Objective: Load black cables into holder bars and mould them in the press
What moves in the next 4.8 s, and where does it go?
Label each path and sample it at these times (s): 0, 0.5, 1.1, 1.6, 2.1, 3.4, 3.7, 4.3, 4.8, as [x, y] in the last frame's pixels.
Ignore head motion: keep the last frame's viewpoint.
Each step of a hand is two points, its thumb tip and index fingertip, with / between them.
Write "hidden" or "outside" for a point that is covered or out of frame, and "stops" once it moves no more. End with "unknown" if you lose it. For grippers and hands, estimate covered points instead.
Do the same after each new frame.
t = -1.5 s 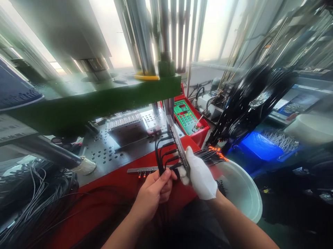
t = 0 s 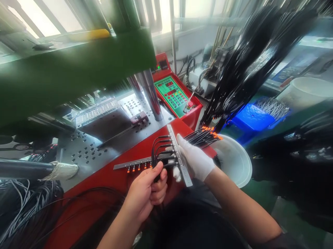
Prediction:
metal holder bar with pins: [179, 155] [172, 150] [171, 148] [170, 147] [173, 151] [180, 115] [147, 139] [158, 137] [158, 137]
bunch of black moulded cables: [156, 163] [153, 161] [158, 166] [158, 166] [159, 171] [116, 188] [133, 178] [164, 163] [175, 163]
left hand: [161, 164]/[162, 180] [161, 162]/[165, 175] [165, 166]/[172, 179] [167, 167]/[174, 179] [168, 171]/[176, 183] [121, 193]/[133, 209] [139, 182]/[152, 196] [167, 165]/[177, 180] [178, 167]/[189, 177]
right hand: [177, 135]/[165, 151] [170, 143]/[176, 167] [170, 146]/[176, 159] [172, 147]/[176, 158] [177, 149]/[179, 164] [183, 124]/[192, 130] [154, 145]/[159, 138] [170, 153]/[172, 163] [177, 157]/[186, 169]

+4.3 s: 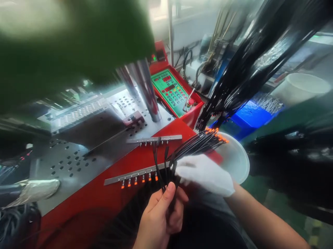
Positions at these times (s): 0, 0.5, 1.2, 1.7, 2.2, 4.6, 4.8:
bunch of black moulded cables: [168, 180] [181, 177] hidden hidden hidden hidden hidden
metal holder bar with orange-tipped cables: [138, 173] [138, 173] [138, 173] [138, 173] [138, 173] [114, 193] [100, 202]
single black moulded cable: hidden hidden [205, 170] hidden hidden [108, 163] [108, 163]
left hand: [172, 183]/[186, 202] [184, 181]/[199, 194] unknown
right hand: [175, 169]/[177, 178] [183, 171]/[195, 185] [243, 149]/[230, 157] unknown

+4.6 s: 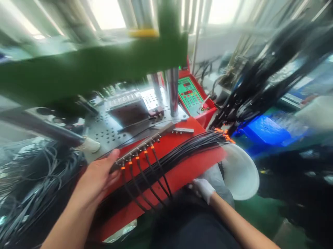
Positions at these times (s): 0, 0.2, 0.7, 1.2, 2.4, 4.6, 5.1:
metal holder bar with orange-tipped cables: [144, 145] [137, 148] [139, 145] [144, 145] [147, 149] hidden hidden
single orange-tipped black cable: hidden [213, 186] [160, 154] [165, 152] [164, 157] hidden hidden
left hand: [118, 152]/[109, 173] [113, 155]/[106, 174] [111, 152]/[108, 171] [114, 151]/[106, 170] [117, 154]/[109, 173] [100, 100]/[97, 98] [116, 120]/[117, 110]
right hand: [189, 177]/[186, 188] [209, 192]/[201, 193] [162, 161]/[160, 176] [165, 157]/[167, 171] [166, 162]/[172, 184] unknown

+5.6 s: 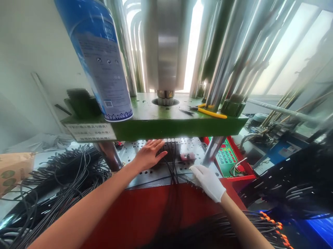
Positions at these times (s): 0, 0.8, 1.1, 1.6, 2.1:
left hand: [167, 155]/[168, 143] [179, 148]/[176, 146] [176, 147]/[174, 145] [173, 148]/[170, 146] [169, 149]/[166, 147]
right hand: [192, 167]/[191, 173] [192, 172]/[191, 179] stops

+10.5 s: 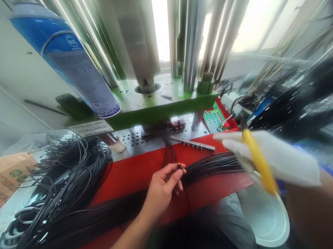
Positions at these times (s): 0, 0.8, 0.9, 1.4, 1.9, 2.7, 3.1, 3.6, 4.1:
single black moulded cable: [181, 177] [204, 170] [208, 169] [215, 171] [218, 174] [226, 181] [230, 181] [232, 181] [239, 173]
yellow-handled cutters: [256, 156] [235, 240] [243, 239] [245, 208] [234, 193] [235, 191] [236, 192] [241, 193] [233, 192]
left hand: [181, 170]/[185, 168] [203, 164]/[202, 165] [206, 164]/[204, 162] [208, 167]/[209, 163] [214, 171]/[211, 169] [217, 167]/[219, 168] [220, 168]/[222, 170] [221, 169]/[226, 171] [229, 174]/[229, 172]
right hand: [226, 144]/[222, 143] outside outside [234, 226]/[221, 207] [218, 202]/[216, 207] [229, 203]/[221, 201] [232, 205]/[224, 205] [231, 207]/[224, 206] [234, 207]/[234, 175]

